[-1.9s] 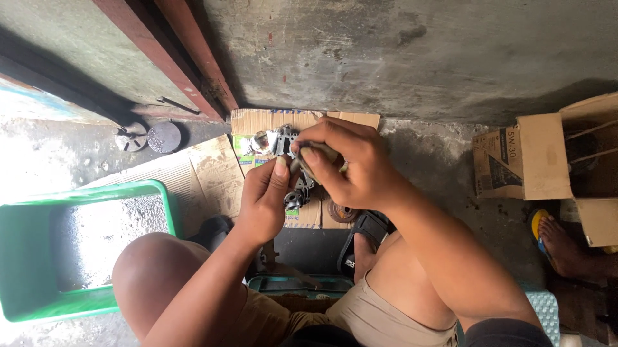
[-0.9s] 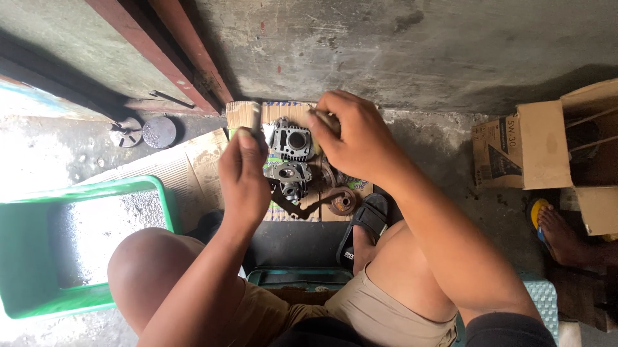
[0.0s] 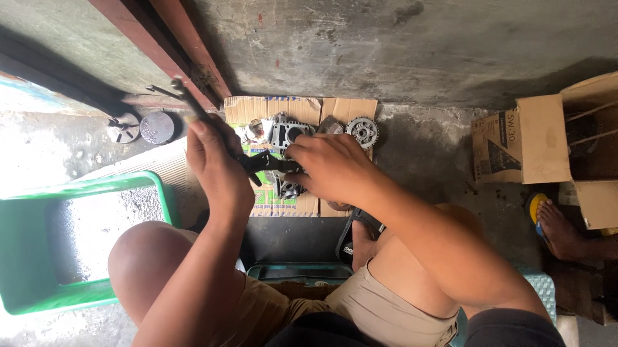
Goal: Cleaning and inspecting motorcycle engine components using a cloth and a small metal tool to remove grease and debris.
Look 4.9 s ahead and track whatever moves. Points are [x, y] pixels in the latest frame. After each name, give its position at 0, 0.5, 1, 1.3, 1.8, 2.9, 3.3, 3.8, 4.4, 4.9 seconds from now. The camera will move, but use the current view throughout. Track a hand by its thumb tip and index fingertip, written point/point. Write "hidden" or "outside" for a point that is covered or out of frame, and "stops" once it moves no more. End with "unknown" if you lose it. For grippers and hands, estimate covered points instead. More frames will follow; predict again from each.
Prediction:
metal gear shift shaft with lever arm: [227, 147] [246, 115] [339, 143] [340, 119] [326, 113] [334, 114] stops
left hand: [189, 121]/[228, 134] [261, 112]/[239, 103] [286, 132]/[280, 129] [279, 122]/[276, 118] [274, 123]/[276, 120] [285, 131]/[285, 127] [292, 123]/[290, 122] [308, 134]/[297, 131] [271, 135]/[263, 131] [266, 140]/[258, 133]
right hand: [288, 181]/[295, 159] [324, 146]/[313, 140] [341, 144]/[347, 153] [341, 124]/[346, 135] [322, 127]/[321, 129] [324, 97]/[332, 93] [360, 105]/[357, 110] [331, 159]/[332, 159] [329, 190]/[345, 186] [312, 180]/[317, 180]

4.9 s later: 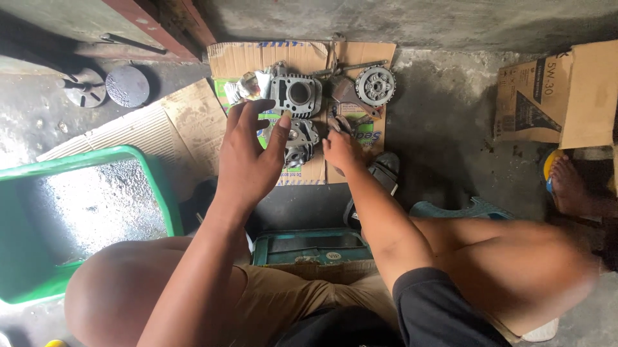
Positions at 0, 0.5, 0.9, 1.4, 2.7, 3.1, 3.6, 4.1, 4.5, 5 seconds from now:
left hand: [286, 116]/[272, 103] [264, 124]/[248, 114] [268, 127]/[250, 112] [248, 147]/[230, 137] [282, 161]/[262, 142] [284, 162]/[265, 144] [291, 166]/[270, 148] [291, 165]/[269, 145] [291, 160]/[269, 142] [306, 161]/[283, 138]
right hand: [323, 143]/[328, 143] [286, 146]/[295, 138] [287, 147]/[295, 140] [292, 147]/[295, 140] [282, 94]/[297, 105] [294, 88]/[296, 102] [308, 86]/[306, 113] [304, 86]/[304, 110] [305, 86]/[305, 105] [365, 81]/[336, 74]

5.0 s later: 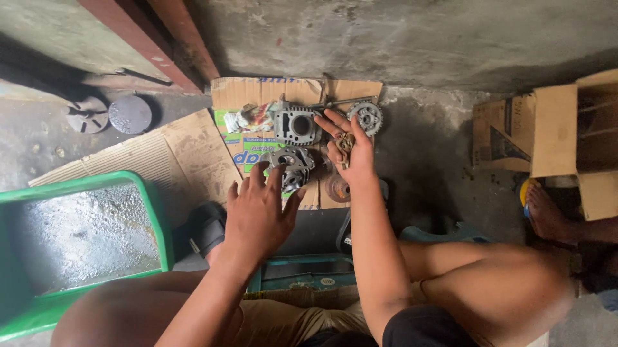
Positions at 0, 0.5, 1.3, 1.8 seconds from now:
right hand: [354, 118]/[328, 111] [363, 128]/[363, 125] [329, 154]/[342, 148] [330, 166]/[346, 154]

